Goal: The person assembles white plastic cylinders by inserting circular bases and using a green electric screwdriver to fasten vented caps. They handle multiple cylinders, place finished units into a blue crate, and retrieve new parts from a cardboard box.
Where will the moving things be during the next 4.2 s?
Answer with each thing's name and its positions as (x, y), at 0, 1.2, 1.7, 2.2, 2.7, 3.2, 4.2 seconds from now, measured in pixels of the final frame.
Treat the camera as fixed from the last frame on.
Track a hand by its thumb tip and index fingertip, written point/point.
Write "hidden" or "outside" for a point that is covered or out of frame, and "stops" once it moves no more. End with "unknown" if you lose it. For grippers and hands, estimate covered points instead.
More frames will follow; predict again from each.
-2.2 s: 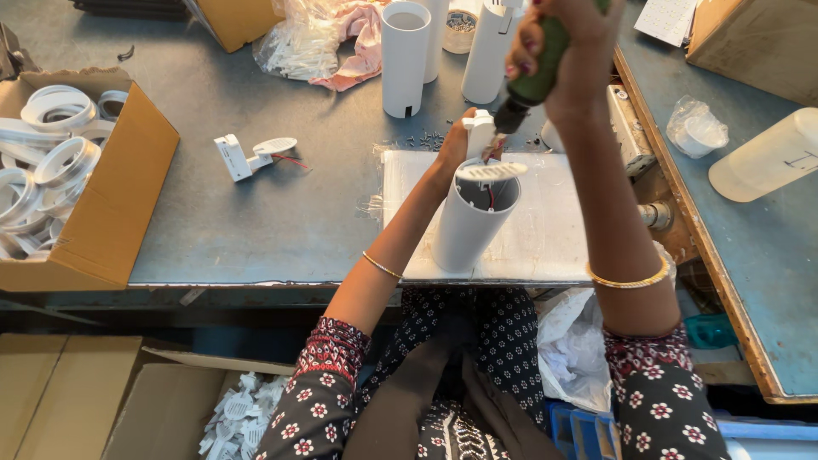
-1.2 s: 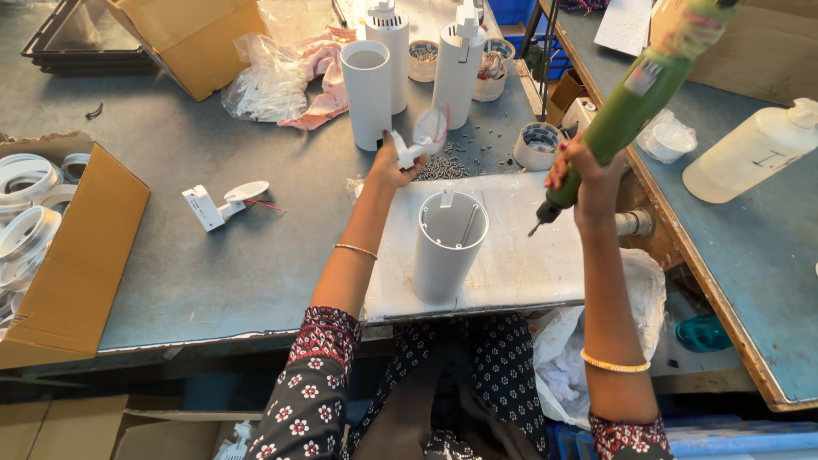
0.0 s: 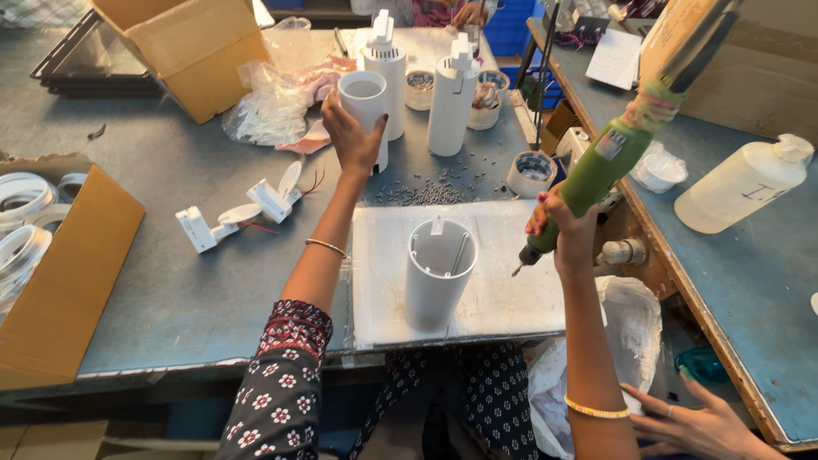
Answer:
green electric screwdriver: (601, 169) (607, 99) stops
white plastic cylinder: (438, 272) (438, 272) (388, 215) (293, 185) (303, 197) stops
white plastic cylinder: (391, 96) hidden (249, 217) (333, 344) (442, 253) (444, 241) (438, 249)
white vented cap with adapter: (382, 38) hidden (200, 129) (342, 272) (451, 201) (442, 200) (445, 195)
right hand: (545, 197)/(548, 199) (564, 267)/(621, 246) (365, 258)/(413, 207) (310, 207)/(313, 187) (402, 278)/(464, 230) (433, 259)/(503, 217) (415, 270)/(469, 220)

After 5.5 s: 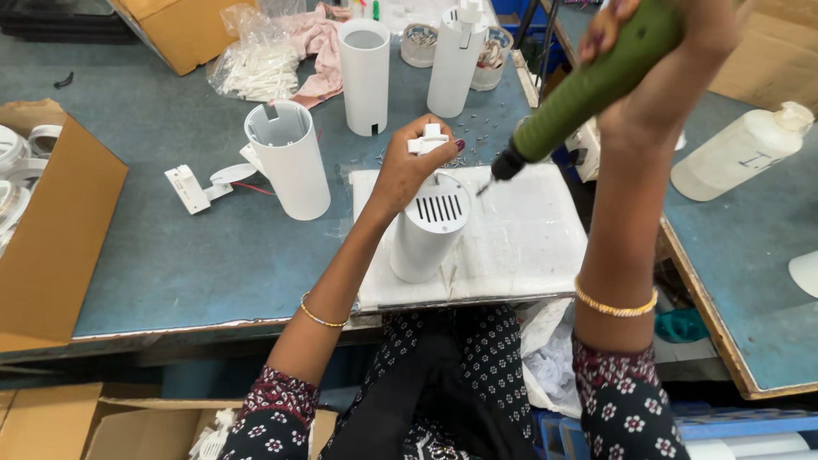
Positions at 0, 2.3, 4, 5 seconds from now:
green electric screwdriver: (601, 77) (488, 67) (487, 79) (557, 92)
left hand: (456, 148)/(450, 148) (434, 120)/(454, 118) (436, 122)/(454, 141) (436, 109)/(455, 135)
right hand: outside/(641, 16) outside outside/(540, 15) (658, 19)/(610, 56)

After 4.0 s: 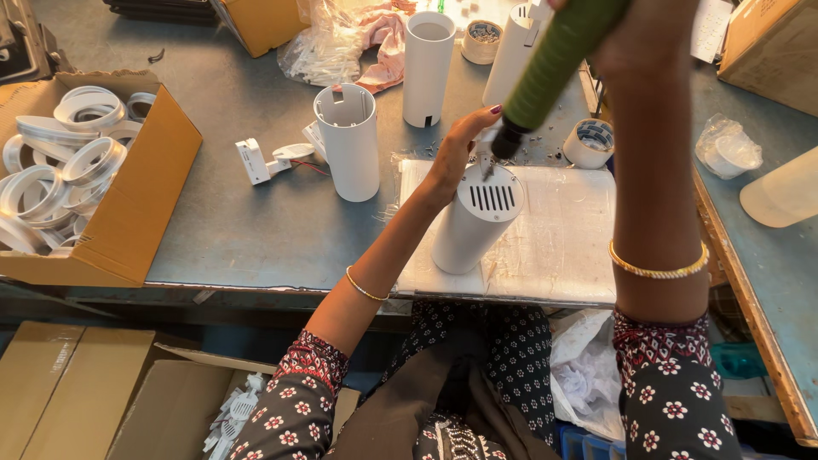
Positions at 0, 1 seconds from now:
green electric screwdriver: (556, 57) (636, 87)
white vented cap with adapter: (489, 176) (490, 160)
right hand: outside/(617, 2) (753, 8)/(691, 48)

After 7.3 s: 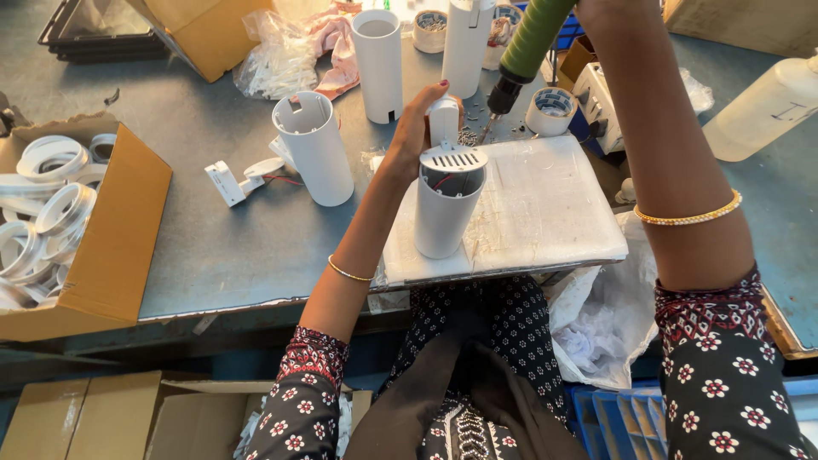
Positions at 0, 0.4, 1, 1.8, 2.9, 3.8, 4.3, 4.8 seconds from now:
green electric screwdriver: hidden (608, 44) outside stops
white plastic cylinder: (446, 207) (446, 207) (446, 207) (446, 207) (446, 207) (273, 172) (278, 179) (278, 179)
white vented cap with adapter: (449, 138) (434, 69) (444, 118) (455, 86) (219, 190) stops
white cylinder with vented cap: (467, 45) (467, 45) (467, 45) (467, 45) (467, 45) (467, 45) (467, 45) (487, 31)
left hand: (443, 81)/(459, 109) (414, 6)/(439, 34) (461, 93)/(455, 117) (443, 84)/(429, 84) (461, 223)/(400, 160) (315, 188)/(236, 175) (512, 7)/outside outside

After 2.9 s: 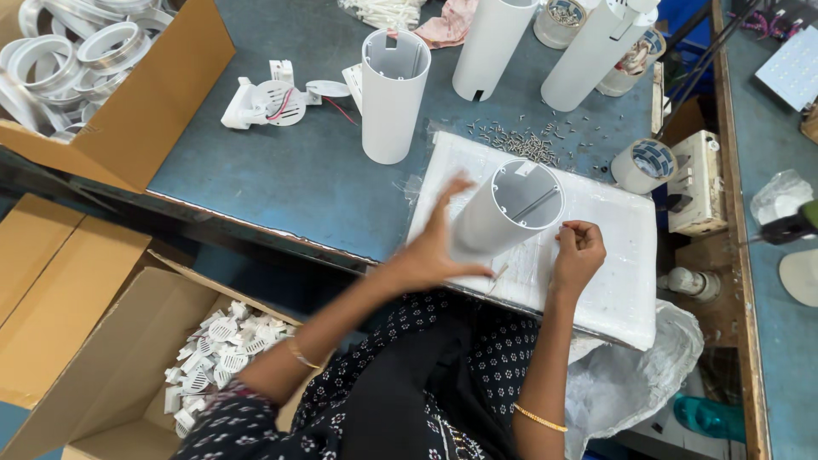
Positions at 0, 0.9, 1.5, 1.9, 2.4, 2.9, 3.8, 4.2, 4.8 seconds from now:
green electric screwdriver: (799, 224) (799, 224) (799, 224) (799, 224) (799, 224) (799, 224) (799, 224) (799, 224) outside
white plastic cylinder: (507, 210) (317, 119) (318, 127) stops
white cylinder with vented cap: (593, 54) (593, 54) (593, 54) (612, 61) (511, 212) (499, 237) (514, 219) (515, 231) (522, 229)
left hand: (486, 258)/(454, 164) (354, 152)/(277, 105) (656, 49)/outside (678, 38)/outside (509, 218)/(590, 136) (590, 241)/(551, 220) (560, 136)/(542, 156) (572, 131)/(549, 157) (585, 134)/(563, 150)
right hand: (566, 228)/(565, 226) (561, 232)/(559, 228) (557, 232)/(555, 228) (553, 232)/(553, 230) (485, 251)/(546, 198) (464, 245)/(536, 225) (471, 245)/(538, 227) (750, 219)/outside outside

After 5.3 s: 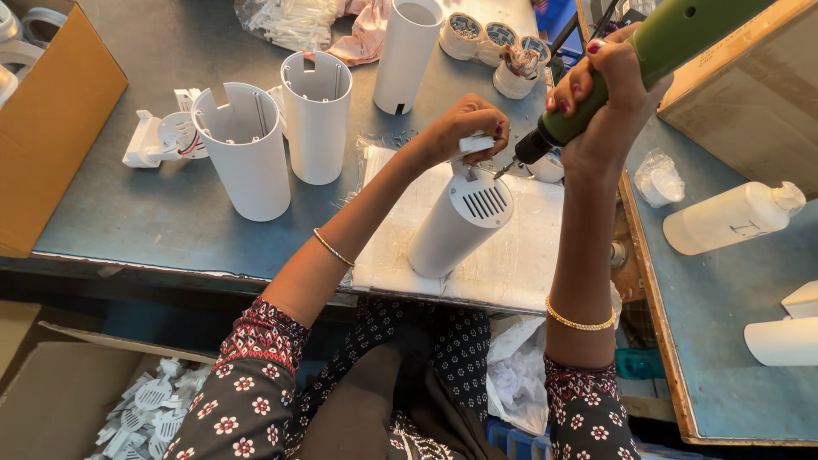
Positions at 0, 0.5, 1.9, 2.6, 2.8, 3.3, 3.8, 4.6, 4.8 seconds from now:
green electric screwdriver: (645, 57) (579, 38) (477, 18) (487, 35) (513, 45) (599, 72) (591, 75) (529, 109) (529, 120)
white cylinder with vented cap: (460, 225) (455, 218) (455, 217) (456, 218) (455, 218) (450, 221) (446, 220) stops
left hand: (499, 129)/(485, 151) (495, 125)/(482, 146) (495, 118)/(488, 135) (494, 115)/(504, 124) (496, 127)/(494, 134) (492, 119)/(481, 147) (485, 120)/(474, 146) (474, 122)/(460, 142) (470, 120)/(461, 145)
right hand: (609, 46)/(608, 46) (582, 45)/(585, 49) (533, 44)/(534, 47) (512, 39)/(511, 34) (540, 32)/(542, 28) (592, 78)/(591, 85) (591, 83)/(587, 92) (554, 89)/(556, 101) (556, 86)/(556, 95)

